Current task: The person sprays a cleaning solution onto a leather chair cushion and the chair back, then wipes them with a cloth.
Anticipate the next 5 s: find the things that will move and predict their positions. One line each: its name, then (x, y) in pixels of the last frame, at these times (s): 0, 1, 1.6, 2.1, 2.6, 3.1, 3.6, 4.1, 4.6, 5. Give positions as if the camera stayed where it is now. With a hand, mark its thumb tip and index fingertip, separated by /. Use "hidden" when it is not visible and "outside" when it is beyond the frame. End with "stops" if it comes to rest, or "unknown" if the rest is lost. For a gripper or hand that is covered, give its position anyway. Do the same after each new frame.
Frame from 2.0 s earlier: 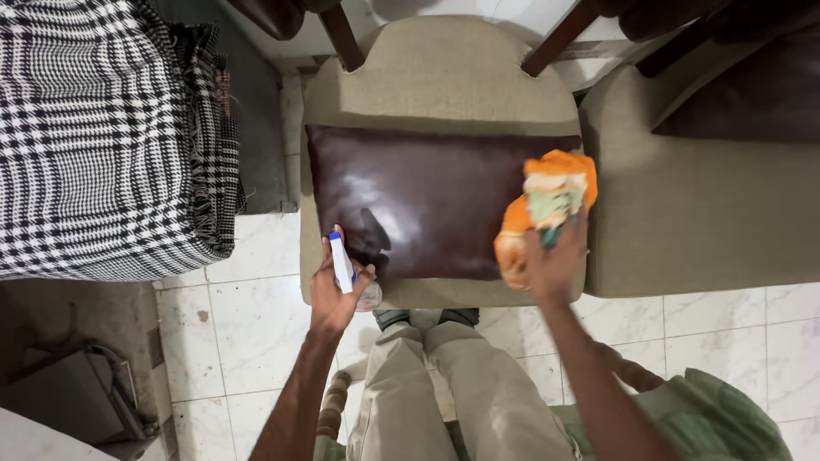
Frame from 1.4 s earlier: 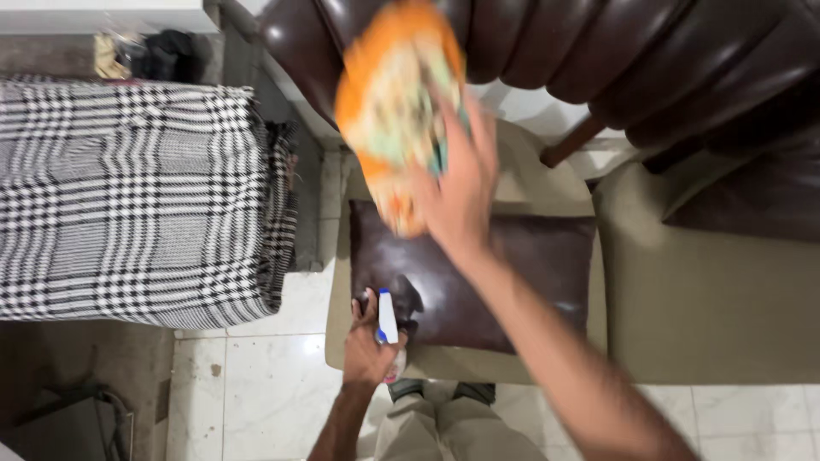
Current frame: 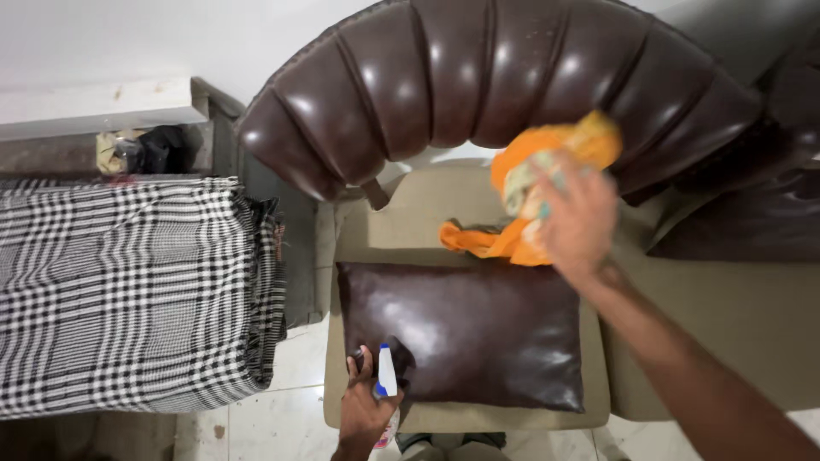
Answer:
orange and green patterned cloth: (545, 186) (679, 337) stops
clear spray bottle with white and blue trigger: (387, 394) (419, 379) (514, 367) (519, 367) (699, 398) (694, 435) (639, 446) outside outside outside
brown leather cushion: (461, 336) (461, 336) (461, 336) (461, 336) (461, 336) (476, 318) (480, 262) (467, 262) stops
left hand: (398, 391)/(370, 353) (444, 382)/(414, 392) (493, 388)/(470, 342) (476, 390)/(457, 347) (497, 407)/(482, 365) (453, 366)/(468, 317) (459, 318)/(466, 260) (444, 418)/(404, 372) outside/(445, 417) outside/(437, 424)
right hand: (554, 206)/(536, 160) (620, 334)/(628, 294) (478, 336)/(468, 334) (493, 305)/(486, 304) (710, 333)/(677, 349) (689, 385)/(652, 385) (627, 388)/(606, 411) (538, 408)/(533, 434) (478, 429)/(469, 440) outside/(427, 430)

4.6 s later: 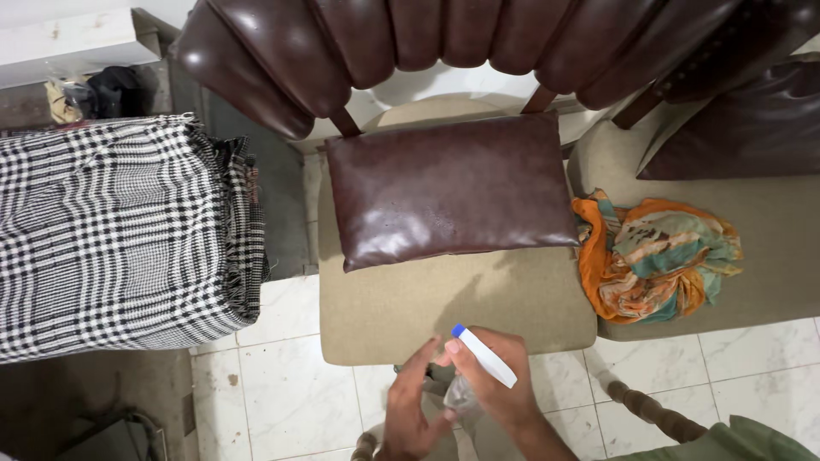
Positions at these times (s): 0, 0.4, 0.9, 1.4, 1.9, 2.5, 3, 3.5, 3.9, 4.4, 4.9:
clear spray bottle with white and blue trigger: (470, 378) (423, 376) outside hidden hidden hidden hidden hidden hidden hidden hidden
left hand: (450, 396)/(427, 339) (431, 389)/(420, 346) outside/(282, 380) unknown
right hand: (454, 344)/(447, 356) (403, 379)/(397, 341) (321, 436)/(311, 324) unknown

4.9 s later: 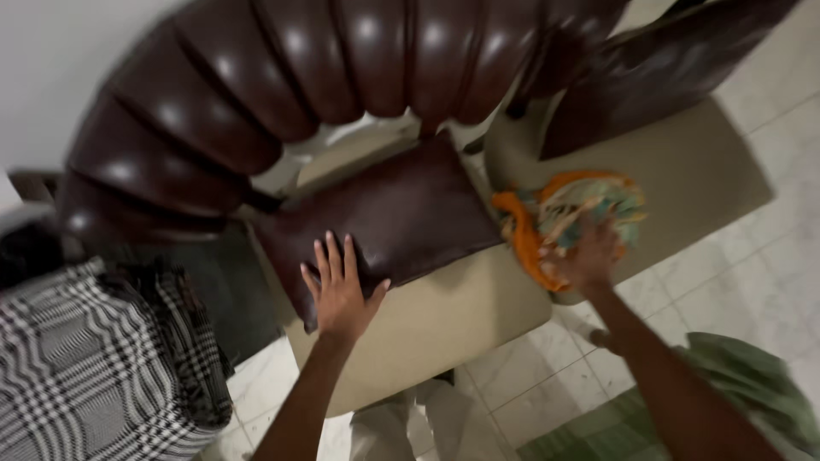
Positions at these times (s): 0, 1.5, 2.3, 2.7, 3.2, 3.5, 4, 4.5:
orange and green patterned cloth: (574, 224) (387, 206) (322, 224) (459, 196) (353, 259) (344, 285) (388, 270) (321, 265)
left hand: (387, 286)/(345, 242) (309, 279)/(277, 260) (318, 280)/(292, 261) (312, 278)/(281, 259) (318, 286)/(292, 265) (302, 288)/(289, 264) (250, 281)/(275, 257) (230, 289)/(270, 264)
right hand: (541, 255)/(586, 210) (376, 237)/(377, 203) (332, 249)/(320, 219) (449, 218)/(469, 202) (336, 312)/(324, 286) (363, 324)/(337, 305) (395, 331)/(377, 304) (291, 285)/(266, 265)

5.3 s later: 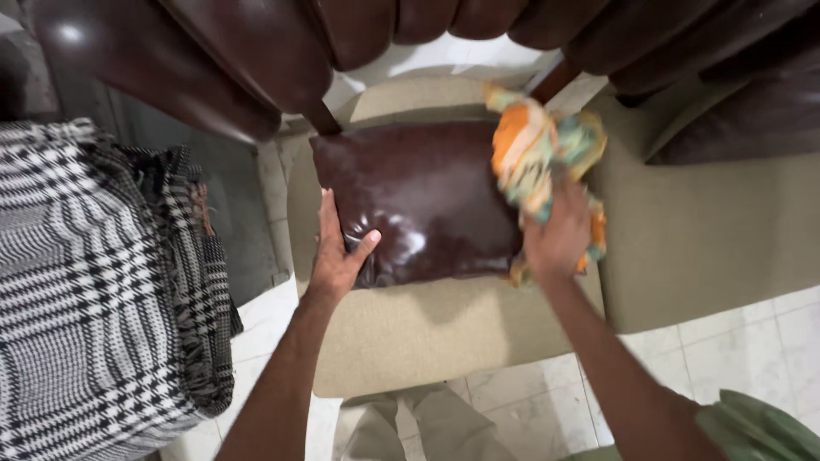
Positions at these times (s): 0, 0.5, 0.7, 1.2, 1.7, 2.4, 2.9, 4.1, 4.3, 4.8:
orange and green patterned cloth: (548, 166) (407, 143) outside (264, 120) outside outside outside outside outside (436, 32)
left hand: (378, 233)/(328, 193) (356, 221)/(311, 184) (90, 138)/(107, 139) outside outside (388, 80)/outside outside outside outside (451, 100)/(475, 28)
right hand: (530, 214)/(555, 177) (413, 190)/(432, 133) (121, 58)/outside (262, 175)/(268, 117) (192, 78)/outside (317, 87)/outside outside outside outside (411, 92)/(435, 40)

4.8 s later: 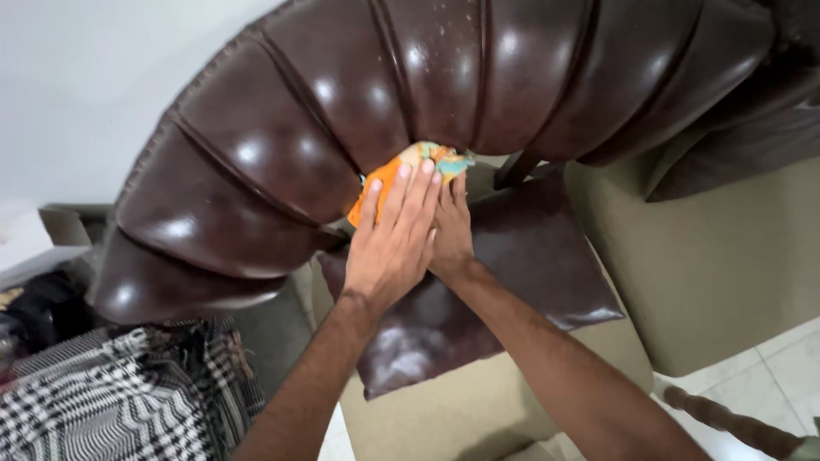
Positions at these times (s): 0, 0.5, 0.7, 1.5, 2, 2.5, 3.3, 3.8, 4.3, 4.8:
orange and green patterned cloth: (407, 173) (481, 132) (499, 18) (629, 34) (582, 138) (657, 148) (581, 206) (468, 259) (594, 231) (599, 275)
left hand: (432, 230)/(436, 176) outside (533, 101)/(503, 9) (693, 22)/outside (622, 231)/(612, 152) (636, 245)/(634, 170) (574, 274)/(586, 206) (402, 286)/(386, 251) (418, 270)/(386, 244) (483, 265)/(445, 219)
right hand: (401, 215)/(410, 171) outside (476, 74)/outside outside (578, 164)/(605, 129) (640, 167)/(709, 108) (593, 240)/(611, 192) (448, 326)/(449, 298) (585, 254)/(600, 216) (571, 310)/(601, 278)

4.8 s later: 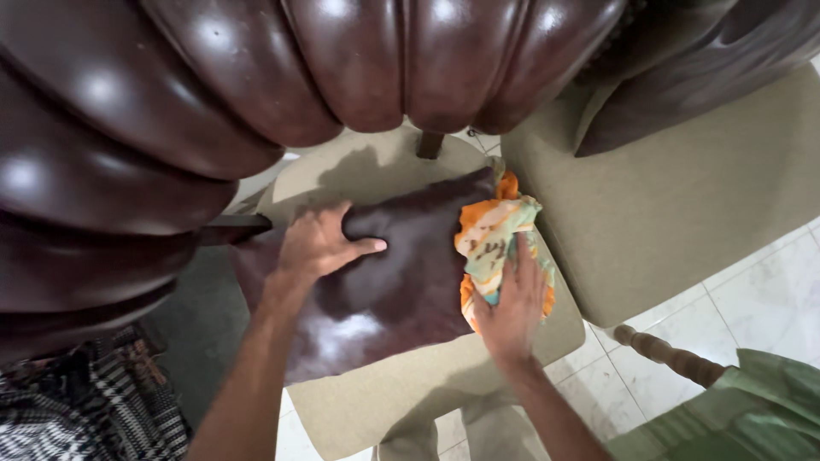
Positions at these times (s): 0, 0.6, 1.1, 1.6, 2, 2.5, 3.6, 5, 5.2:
orange and green patterned cloth: (500, 250) (480, 235) (454, 227) (375, 311) (453, 338) (623, 273) hidden hidden hidden
brown leather cushion: (391, 275) (360, 239) (335, 221) (354, 228) (357, 244) (431, 252) hidden hidden hidden
left hand: (381, 250)/(343, 201) (372, 251)/(338, 229) (362, 221)/(313, 192) (368, 229)/(309, 174) (373, 263)/(322, 190) (597, 311)/(558, 215) unknown
right hand: (474, 288)/(499, 253) (467, 264)/(499, 227) (428, 236)/(445, 212) (350, 366)/(344, 323) (487, 357)/(485, 324) (693, 315)/(640, 250) unknown

